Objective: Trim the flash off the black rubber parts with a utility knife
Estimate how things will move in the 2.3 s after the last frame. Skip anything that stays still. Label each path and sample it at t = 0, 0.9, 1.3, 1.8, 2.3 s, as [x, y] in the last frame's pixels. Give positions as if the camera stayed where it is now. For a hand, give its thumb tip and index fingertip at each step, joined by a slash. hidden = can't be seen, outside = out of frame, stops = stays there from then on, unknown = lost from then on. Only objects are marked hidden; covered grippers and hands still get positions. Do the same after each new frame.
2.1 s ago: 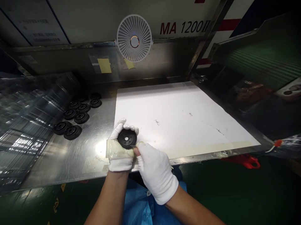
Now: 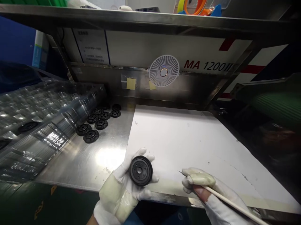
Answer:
black round rubber part: [141, 171] [145, 196] [146, 197] [144, 199] [146, 191]
left hand: [133, 160]/[143, 151] [142, 168]/[161, 203] [140, 169]/[161, 206] [140, 171]/[163, 204] [155, 190]/[155, 174]

